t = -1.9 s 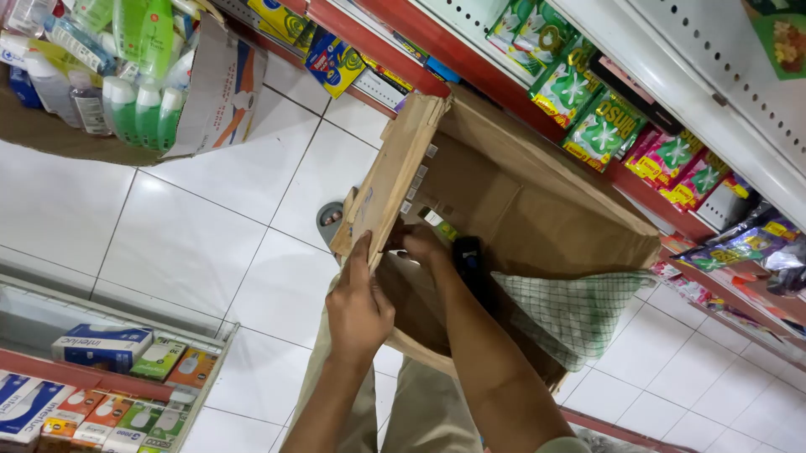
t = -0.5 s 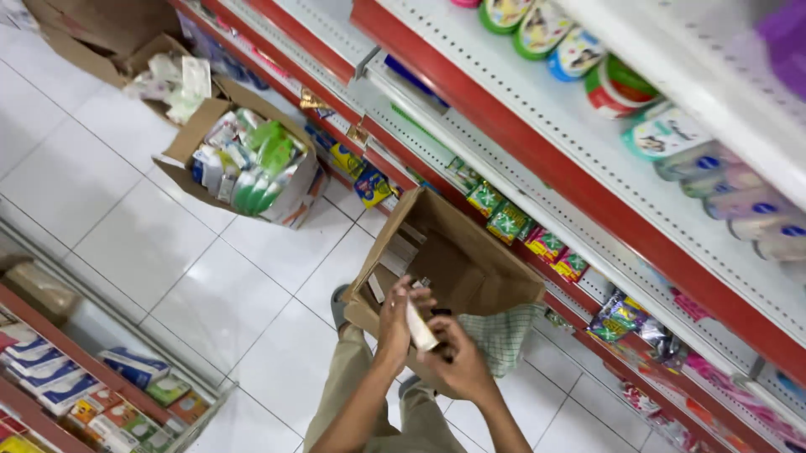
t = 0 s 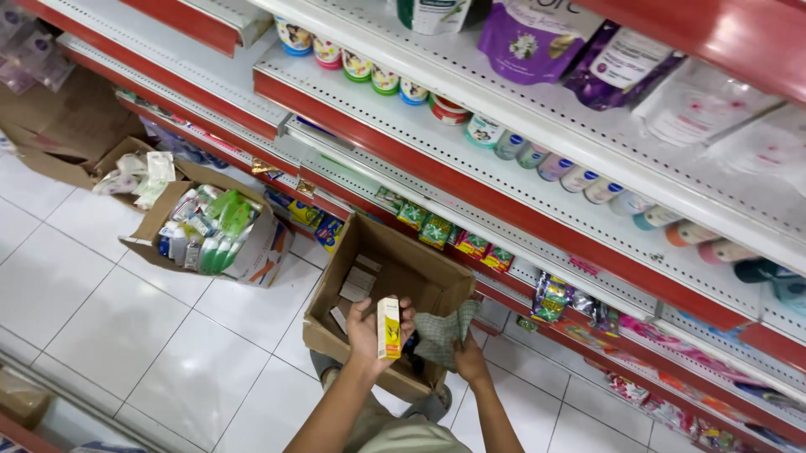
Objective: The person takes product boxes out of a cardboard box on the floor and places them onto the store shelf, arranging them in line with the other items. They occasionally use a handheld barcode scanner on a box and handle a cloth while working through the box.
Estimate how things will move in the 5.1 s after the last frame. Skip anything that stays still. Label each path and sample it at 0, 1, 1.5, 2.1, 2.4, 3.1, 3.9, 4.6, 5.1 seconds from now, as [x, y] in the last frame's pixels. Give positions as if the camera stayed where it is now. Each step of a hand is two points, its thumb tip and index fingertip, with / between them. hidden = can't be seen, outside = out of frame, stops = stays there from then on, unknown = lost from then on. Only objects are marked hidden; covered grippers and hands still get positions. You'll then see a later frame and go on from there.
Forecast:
small yellow and white product box: [389, 327] [437, 283] [442, 356] [380, 329] [353, 337] [352, 333] [349, 301] [358, 294] [334, 308]
green checked cloth: [443, 335] [425, 325] [504, 303] [468, 325] stops
black handheld barcode scanner: [413, 352] [413, 352] [413, 352] [413, 352] [413, 352] [413, 341] [426, 335] [385, 376] [403, 317]
left hand: [368, 297]/[392, 299] [407, 248]/[443, 268] [438, 306]/[465, 311] [366, 321]/[375, 304] [346, 331]/[350, 319] [333, 318]/[341, 317] [341, 284]/[366, 273] [347, 271]/[374, 259] [324, 290]/[340, 280]
right hand: [456, 339]/[461, 322] [442, 355]/[429, 312] [517, 310]/[523, 290] [409, 356]/[412, 338] [488, 349]/[488, 352] [413, 356]/[416, 357] [410, 374]/[412, 330] [375, 427]/[377, 385] [403, 340]/[409, 321]

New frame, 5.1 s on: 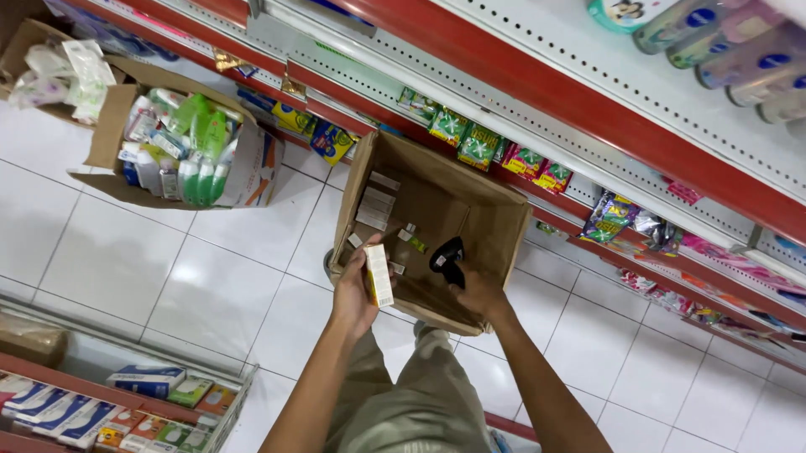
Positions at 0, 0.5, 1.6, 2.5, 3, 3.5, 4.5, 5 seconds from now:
left hand: [363, 255]/[381, 239] [368, 275]/[368, 260] unknown
right hand: [451, 290]/[454, 264] [443, 291]/[446, 287] unknown

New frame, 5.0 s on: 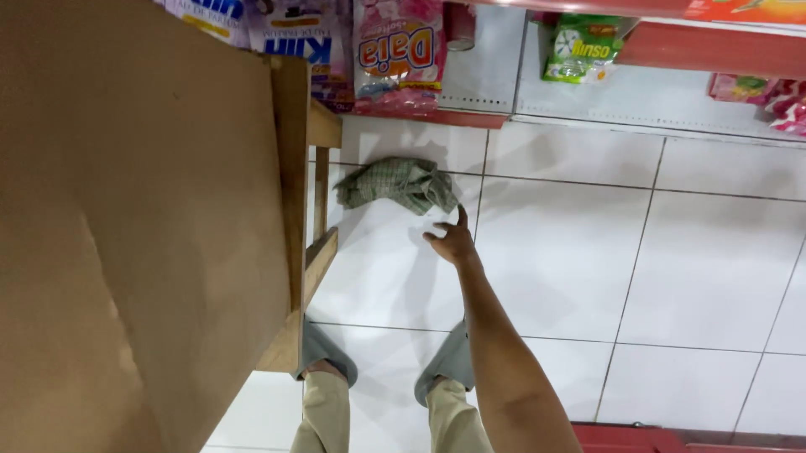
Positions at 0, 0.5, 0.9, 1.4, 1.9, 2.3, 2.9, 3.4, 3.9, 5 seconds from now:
small yellow and white product box: outside outside outside outside [12, 307] [25, 299] outside hidden hidden hidden
green checked cloth: [397, 185] [386, 230] outside hidden hidden hidden hidden hidden hidden hidden
right hand: [423, 236]/[436, 226] [422, 283]/[422, 279] outside unknown

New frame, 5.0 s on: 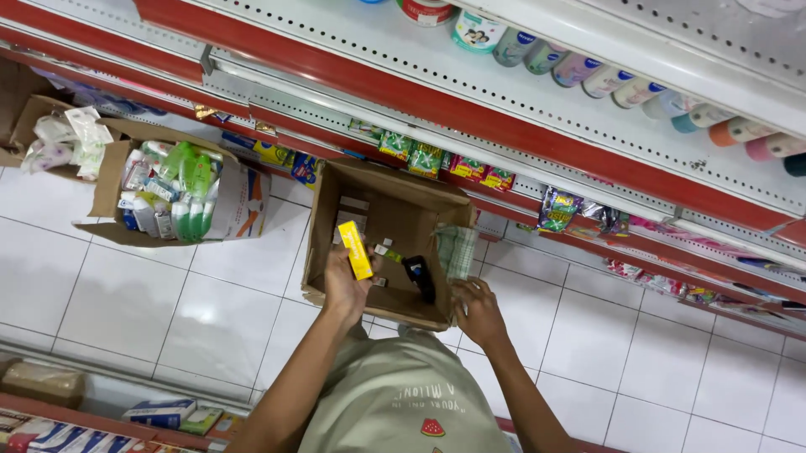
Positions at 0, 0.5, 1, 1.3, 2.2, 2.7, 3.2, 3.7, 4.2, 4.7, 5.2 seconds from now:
small yellow and white product box: [355, 250] [354, 254] [327, 240] [324, 219] [398, 223] [388, 224] [384, 232] [357, 228] [313, 249] [312, 252] [414, 225]
black handheld barcode scanner: [419, 277] [415, 271] [402, 261] [441, 293] [455, 324] [444, 324] [439, 326] [436, 294] [414, 261] [410, 274] [406, 288]
left hand: [345, 247]/[361, 242] [348, 261]/[345, 242] [322, 241]/[319, 225] [317, 219]/[316, 202] [396, 219]/[399, 198] [378, 211]/[402, 205] [372, 214]/[399, 215] [346, 215]/[372, 213] [307, 245]/[328, 243] [307, 247]/[328, 246] [404, 223]/[419, 208]
right hand: [453, 302]/[451, 288] [402, 284]/[403, 279] [406, 259]/[406, 257] [442, 331]/[428, 301] [444, 359]/[443, 353] [431, 356]/[427, 343] [425, 357]/[414, 322] [428, 311]/[425, 289] [412, 285]/[412, 272] [414, 284]/[420, 284] [425, 261]/[438, 231]

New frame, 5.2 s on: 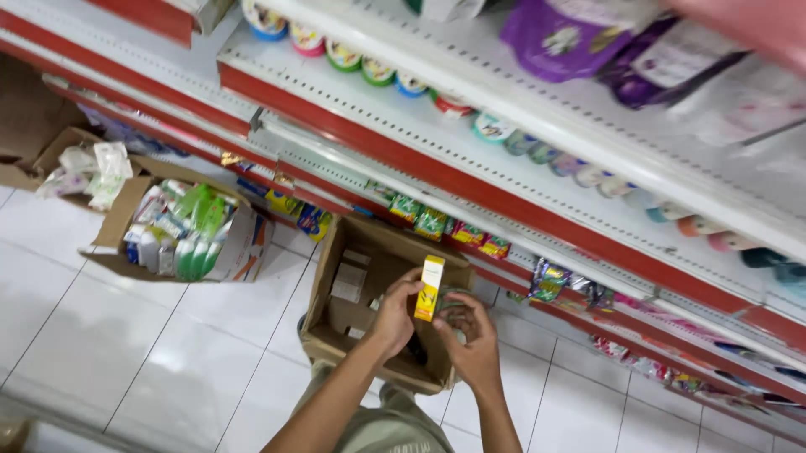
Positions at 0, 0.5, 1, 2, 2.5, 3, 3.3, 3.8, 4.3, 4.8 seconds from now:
small yellow and white product box: [429, 288] outside outside outside outside outside outside outside outside outside
left hand: [418, 285]/[432, 272] outside unknown
right hand: [435, 324]/[449, 295] outside outside outside outside outside outside outside outside outside

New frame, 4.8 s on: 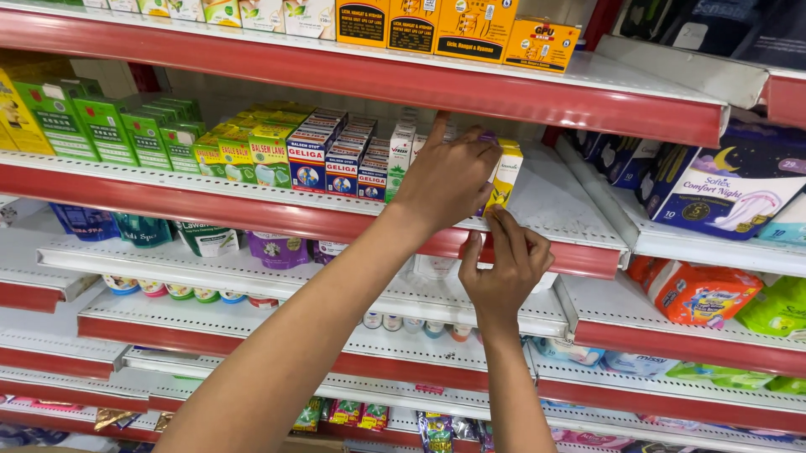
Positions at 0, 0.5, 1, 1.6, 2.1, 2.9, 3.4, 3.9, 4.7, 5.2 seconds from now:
green checked cloth: hidden hidden outside outside outside outside outside outside outside [244, 447]
left hand: [486, 182]/[491, 155] [494, 171]/[499, 150] [243, 385]/[240, 370] outside outside outside outside outside outside outside/[282, 442]
right hand: [475, 233]/[489, 215] [480, 239]/[491, 222] [337, 437]/[337, 430] outside outside outside outside outside outside outside/[265, 443]

